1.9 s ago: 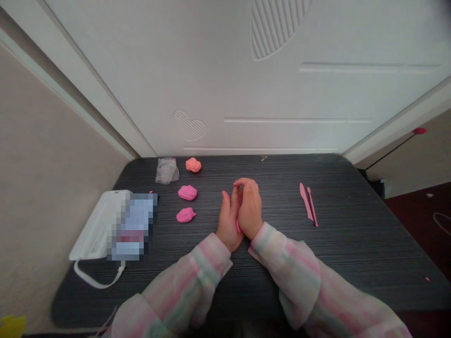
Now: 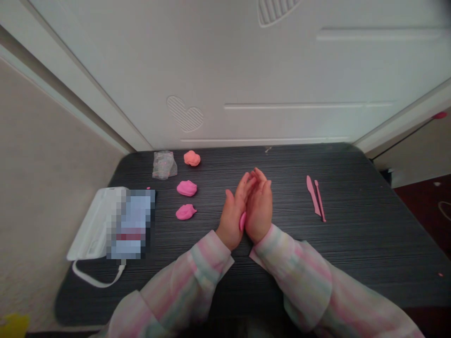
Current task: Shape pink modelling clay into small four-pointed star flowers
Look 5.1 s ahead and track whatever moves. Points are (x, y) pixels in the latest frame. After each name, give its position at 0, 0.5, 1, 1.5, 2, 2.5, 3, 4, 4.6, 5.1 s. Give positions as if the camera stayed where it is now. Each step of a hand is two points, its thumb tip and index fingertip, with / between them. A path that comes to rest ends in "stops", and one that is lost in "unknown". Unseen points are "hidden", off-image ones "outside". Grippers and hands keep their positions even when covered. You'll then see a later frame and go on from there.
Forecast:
pink clay piece: (242, 222) (243, 223) (245, 224) (225, 206) (249, 193) stops
left hand: (224, 187)/(251, 173) (247, 213)/(251, 181) (226, 191)/(259, 179) (200, 176)/(223, 165) (245, 194)/(245, 187) (246, 194)/(248, 195) (246, 196)/(247, 193) (248, 199)/(250, 193) (246, 196)/(247, 189) (243, 193)/(244, 191)
right hand: (269, 184)/(255, 172) (271, 183)/(255, 175) (273, 180)/(257, 175) (229, 211)/(221, 195) (250, 197)/(252, 190) (250, 197)/(248, 192) (249, 197)/(247, 195) (251, 195)/(245, 195) (250, 196)/(247, 196) (246, 196)/(243, 195)

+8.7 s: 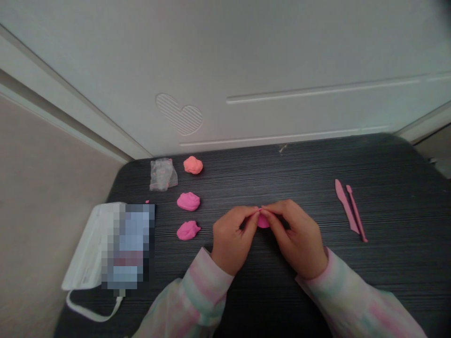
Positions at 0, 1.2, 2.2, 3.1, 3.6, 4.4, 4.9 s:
pink clay piece: (262, 219) (260, 209) (260, 209) (262, 210) (264, 214) stops

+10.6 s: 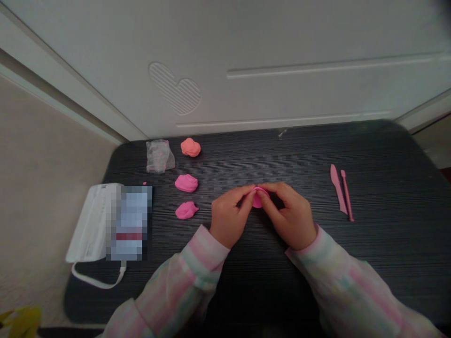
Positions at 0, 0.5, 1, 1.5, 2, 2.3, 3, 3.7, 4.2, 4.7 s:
pink clay piece: (258, 196) (260, 195) (258, 198) (259, 197) (260, 193) (259, 191) (246, 217) (248, 232) (250, 231) (245, 221)
left hand: (254, 195)/(258, 188) (257, 196)/(261, 186) (255, 194)/(258, 191) (254, 194)/(257, 189) (252, 193)/(254, 187) (256, 195)/(257, 188) (251, 188)/(265, 205) (269, 199)/(278, 248) (272, 205)/(273, 249) (258, 192)/(272, 211)
right hand: (261, 195)/(256, 190) (262, 194)/(259, 194) (261, 196)/(256, 191) (262, 194)/(259, 186) (261, 194)/(259, 186) (262, 194)/(260, 193) (246, 213)/(247, 211) (244, 230)/(236, 223) (246, 226)/(232, 218) (246, 217)/(241, 195)

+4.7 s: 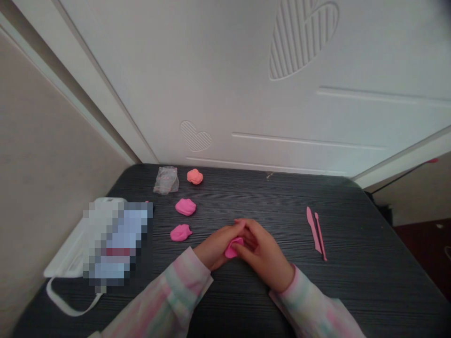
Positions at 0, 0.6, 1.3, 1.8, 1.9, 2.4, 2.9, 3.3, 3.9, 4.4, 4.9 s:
pink clay piece: (234, 248) (231, 246) (232, 253) (238, 260) (237, 260) (235, 267) (235, 261) (233, 248) (248, 228) (244, 226) (244, 226)
left hand: (247, 222)/(257, 240) (238, 211)/(255, 226) (252, 244)/(255, 247) (245, 260)/(250, 273) (243, 262)/(248, 276) (245, 270)/(257, 272) (249, 261)/(261, 268) (237, 219)/(256, 217) (250, 232)/(247, 216) (244, 227)/(246, 224) (242, 227)/(246, 225)
right hand: (235, 245)/(232, 224) (239, 239)/(235, 238) (236, 247)/(232, 230) (235, 259)/(227, 237) (235, 260)/(227, 238) (234, 261)/(228, 238) (236, 253)/(231, 231) (235, 246)/(232, 233) (251, 226)/(252, 225) (247, 229)/(246, 225) (246, 229)/(245, 227)

